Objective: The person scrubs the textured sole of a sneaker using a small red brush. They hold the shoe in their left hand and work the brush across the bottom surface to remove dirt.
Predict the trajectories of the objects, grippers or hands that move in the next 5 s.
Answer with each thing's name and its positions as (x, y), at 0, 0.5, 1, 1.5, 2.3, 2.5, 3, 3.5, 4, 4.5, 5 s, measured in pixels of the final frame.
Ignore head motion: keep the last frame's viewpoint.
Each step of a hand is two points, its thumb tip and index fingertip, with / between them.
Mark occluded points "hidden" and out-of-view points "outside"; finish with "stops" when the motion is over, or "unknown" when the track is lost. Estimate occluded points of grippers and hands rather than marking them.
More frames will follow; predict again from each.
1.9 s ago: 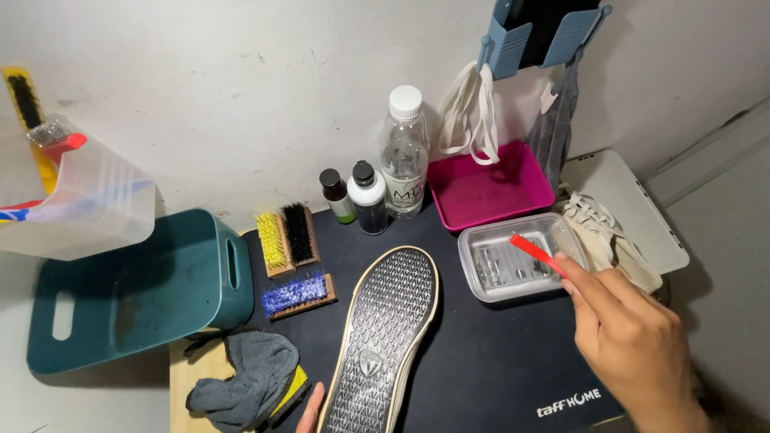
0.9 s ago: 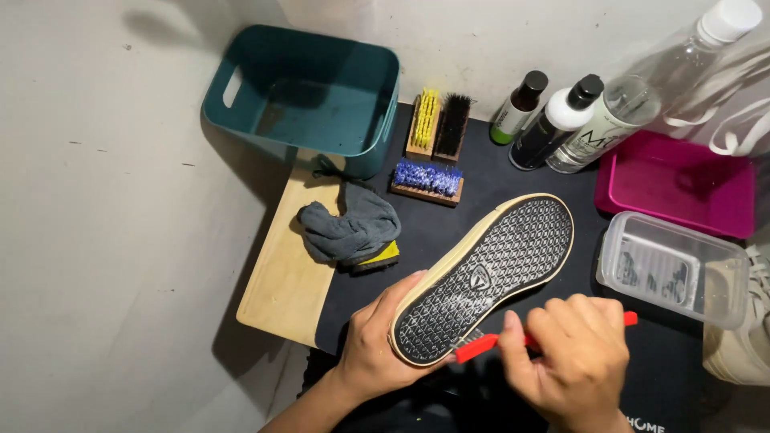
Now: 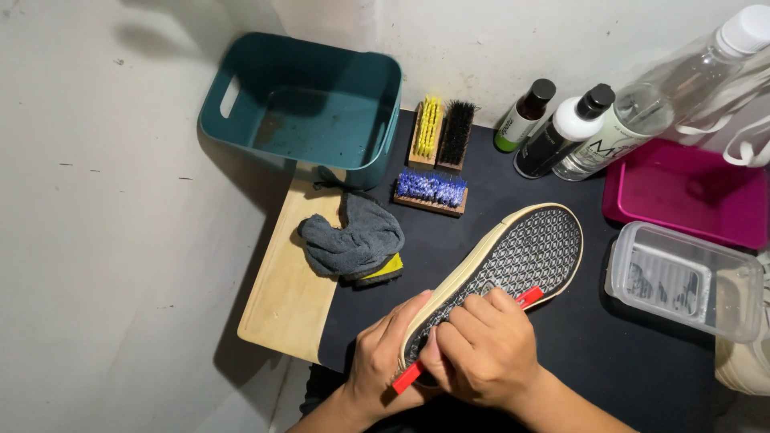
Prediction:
cream sneaker with black textured sole: (493, 283) (493, 283) (496, 283) (496, 281) (504, 292) (502, 288) (505, 291) (507, 290) (508, 294) (505, 291) (512, 291)
small red brush: (467, 339) (527, 290) (477, 337) (528, 295) (518, 337) (547, 301) (553, 316) (516, 346) (575, 299) (589, 275) (525, 320)
left hand: (453, 360)/(424, 295) (465, 359)/(430, 294) (452, 349)/(430, 297) (466, 362)/(431, 296) (461, 368)/(434, 297) (467, 358)/(434, 296) (474, 365)/(436, 296) (473, 359)/(438, 299) (473, 367)/(440, 298) (475, 361)/(444, 298) (465, 346)/(447, 300)
right hand: (443, 313)/(477, 343) (471, 272)/(504, 319) (440, 310)/(474, 347) (475, 276)/(507, 320) (476, 310)/(505, 347) (502, 281)/(531, 319) (505, 295)/(535, 333) (483, 320)/(517, 353) (529, 281)/(559, 317) (539, 257)/(567, 299) (491, 297)/(521, 328)

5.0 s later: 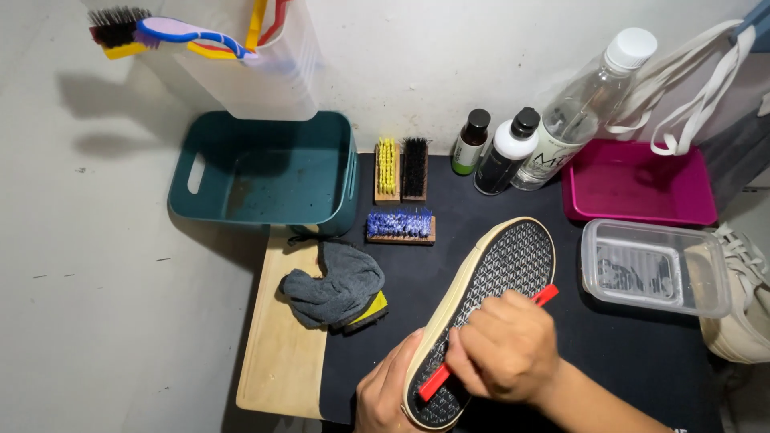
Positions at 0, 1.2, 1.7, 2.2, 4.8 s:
cream sneaker with black textured sole: (478, 313) (484, 309) (479, 309) (482, 310) (498, 321)
small red brush: (488, 342) (478, 359) (500, 312) (545, 272) (509, 323)
left hand: (444, 375)/(419, 333) (430, 366)/(425, 336) (453, 377)/(422, 329) (466, 384)/(422, 329) (448, 374)/(432, 338)
right hand: (454, 325)/(488, 349) (450, 336)/(484, 361) (461, 301)/(495, 328) (503, 258)/(529, 297) (474, 311)/(512, 323)

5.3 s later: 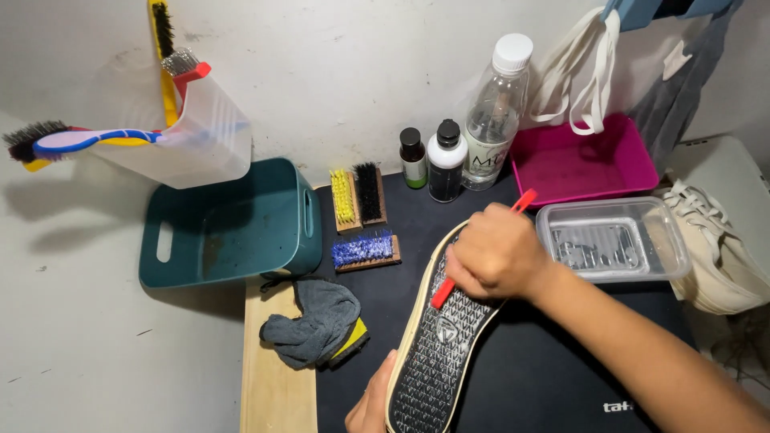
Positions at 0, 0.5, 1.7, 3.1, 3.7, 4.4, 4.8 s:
cream sneaker with black textured sole: (448, 325) (448, 330) (443, 330) (453, 333) (448, 323) (432, 312) (418, 313)
small red brush: (484, 248) (491, 240) (487, 264) (492, 283) (503, 300) (497, 312) (491, 317)
left hand: (423, 406)/(399, 355) (424, 408)/(399, 354) (444, 401)/(393, 355) (423, 394)/(402, 365) (444, 395)/(392, 347) (422, 384)/(370, 342) (414, 402)/(369, 377)
right hand: (448, 253)/(479, 273) (451, 241)/(483, 263) (446, 267)/(477, 288) (453, 288)/(483, 307) (482, 272)/(518, 305) (484, 306)/(493, 320) (481, 304)/(493, 321)

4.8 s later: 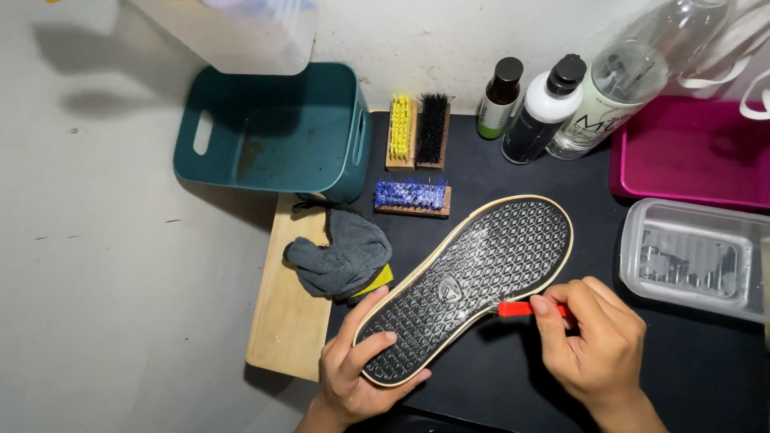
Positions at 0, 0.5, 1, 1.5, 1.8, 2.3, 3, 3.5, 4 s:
cream sneaker with black textured sole: (461, 283) (462, 316) (463, 313) (463, 320) (466, 321) (462, 324) (465, 322) (471, 326) (474, 327)
small red brush: (547, 310) (561, 319) (563, 337) (525, 366) (570, 329) (499, 379) (511, 372) (582, 344) (582, 352)
left hand: (431, 374)/(390, 337) (435, 399)/(381, 355) (437, 393)/(381, 328) (421, 399)/(386, 338) (412, 412)/(390, 341) (410, 408)/(389, 341) (402, 405)/(393, 341) (414, 404)/(396, 343) (411, 418)/(399, 343)
right hand: (540, 293)/(547, 315) (536, 317)/(548, 324) (534, 310)/(563, 355) (472, 336)/(508, 378) (513, 301)/(542, 347) (463, 344)/(494, 383) (478, 334)/(507, 377) (532, 305)/(551, 355) (527, 313)/(548, 364)

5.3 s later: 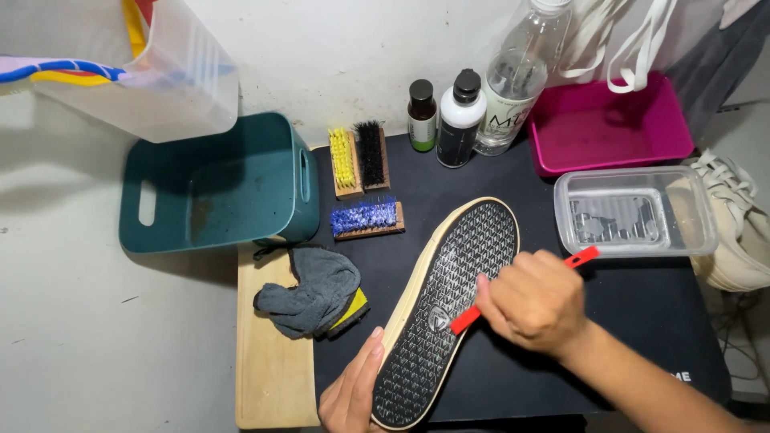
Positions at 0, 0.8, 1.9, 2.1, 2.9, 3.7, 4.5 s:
cream sneaker with black textured sole: (442, 309) (439, 303) (438, 299) (440, 303) (440, 308) (415, 322) (401, 328)
small red brush: (525, 290) (541, 261) (549, 230) (494, 295) (529, 272) (527, 255) (454, 277)
left hand: (396, 397)/(379, 341) (396, 408)/(377, 340) (397, 412)/(379, 337) (395, 390)/(382, 341) (397, 406)/(380, 338) (378, 412)/(352, 357) (362, 420)/(341, 357)
right hand: (476, 273)/(509, 307) (482, 255)/(519, 289) (490, 226)/(523, 261) (454, 277)/(491, 301) (475, 263)/(509, 290) (465, 254)/(500, 283) (400, 280)/(443, 297)

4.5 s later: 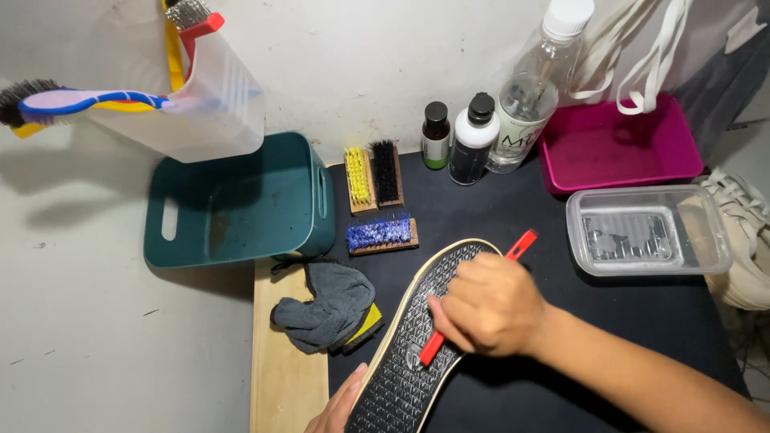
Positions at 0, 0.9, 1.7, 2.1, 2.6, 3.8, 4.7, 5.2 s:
cream sneaker with black textured sole: (420, 346) (427, 351) (431, 351) (448, 347) (493, 391) (522, 393) (467, 336) (448, 317)
small red brush: (479, 297) (510, 252) (529, 269) (573, 363) (566, 358) (560, 364) (558, 362) (692, 270)
left hand: outside/(361, 375) outside/(371, 390) outside/(372, 391) outside/(386, 402) outside outside/(460, 390) (469, 428)/(437, 405) (424, 393)/(392, 363)
right hand: (426, 299)/(468, 316) (458, 256)/(495, 281) (473, 253)/(512, 285) (579, 363)/(557, 375) (576, 371)/(559, 358) (570, 375)/(562, 368) (570, 371)/(555, 365) (690, 282)/(682, 272)

